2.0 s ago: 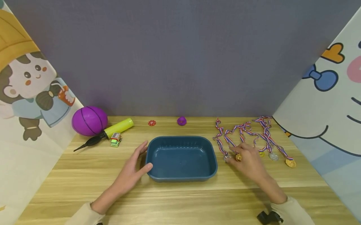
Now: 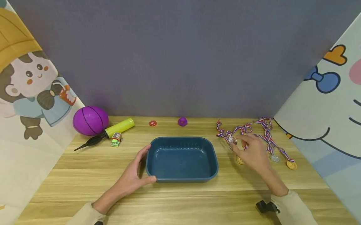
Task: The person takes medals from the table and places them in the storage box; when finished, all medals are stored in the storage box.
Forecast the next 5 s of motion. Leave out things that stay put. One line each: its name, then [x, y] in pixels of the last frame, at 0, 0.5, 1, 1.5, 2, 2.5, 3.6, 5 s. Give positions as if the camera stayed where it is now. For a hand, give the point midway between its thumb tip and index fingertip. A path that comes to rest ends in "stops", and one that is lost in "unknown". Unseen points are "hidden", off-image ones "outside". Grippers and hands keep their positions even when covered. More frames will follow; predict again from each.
silver medal with striped ribbon: [232, 141] [233, 127] [235, 119] [240, 111] [237, 103] [210, 125] [173, 155] [162, 169]
right hand: [235, 142] [236, 129] [239, 120] [244, 112] [241, 105] [213, 126] [173, 158] [163, 170]

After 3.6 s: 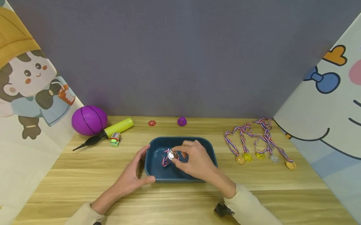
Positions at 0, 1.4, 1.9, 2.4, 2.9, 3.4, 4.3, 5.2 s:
silver medal with striped ribbon: [172, 155] [161, 169] stops
right hand: [172, 158] [162, 170] [164, 168] [167, 162] [182, 156] [202, 150] [228, 155] [240, 159]

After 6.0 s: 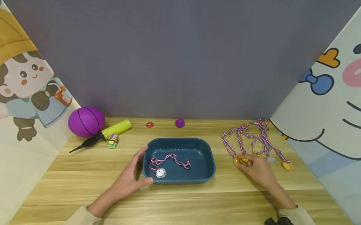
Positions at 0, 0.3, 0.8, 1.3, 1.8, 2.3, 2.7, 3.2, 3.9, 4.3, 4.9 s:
bronze medal with striped ribbon: [237, 161] [237, 160] [235, 154] [236, 146] [238, 138] [242, 131] [245, 125] [249, 120] [250, 111] [247, 105] [226, 108]
right hand: [239, 162] [238, 162] [236, 155] [237, 148] [239, 139] [243, 132] [247, 126] [251, 121] [253, 113] [250, 107] [229, 109]

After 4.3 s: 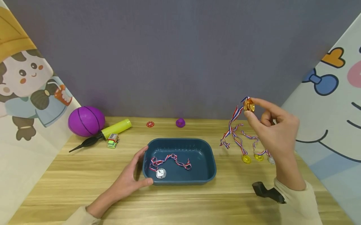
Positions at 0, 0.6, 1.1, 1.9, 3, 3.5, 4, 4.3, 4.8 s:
bronze medal with striped ribbon: [249, 106] [228, 109] [226, 102] [188, 143] [172, 169] [172, 174] stops
right hand: [253, 107] [230, 110] [229, 103] [187, 145] [171, 172] [172, 173] [175, 170] [179, 165] [195, 159]

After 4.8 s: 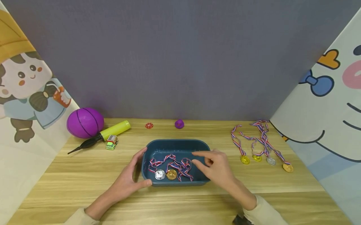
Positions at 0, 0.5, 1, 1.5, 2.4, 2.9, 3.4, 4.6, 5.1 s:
gold medal with striped ribbon: [245, 160] [245, 160] [245, 160] [245, 160] [245, 160] [245, 159] [244, 157] [242, 136] [246, 133]
right hand: [194, 160] [212, 156] [225, 156] [234, 157] [246, 161] [248, 162] [247, 159] [244, 137] [249, 134]

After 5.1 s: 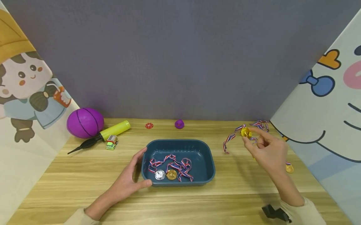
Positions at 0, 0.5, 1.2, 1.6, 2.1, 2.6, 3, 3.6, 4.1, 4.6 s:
gold medal with striped ribbon: [246, 133] [248, 128] [239, 134] [221, 142] [204, 154] [192, 165] [184, 167] [183, 173] stops
right hand: [249, 134] [251, 131] [243, 137] [223, 146] [206, 157] [192, 168] [184, 170] [184, 167] [189, 162] [205, 161]

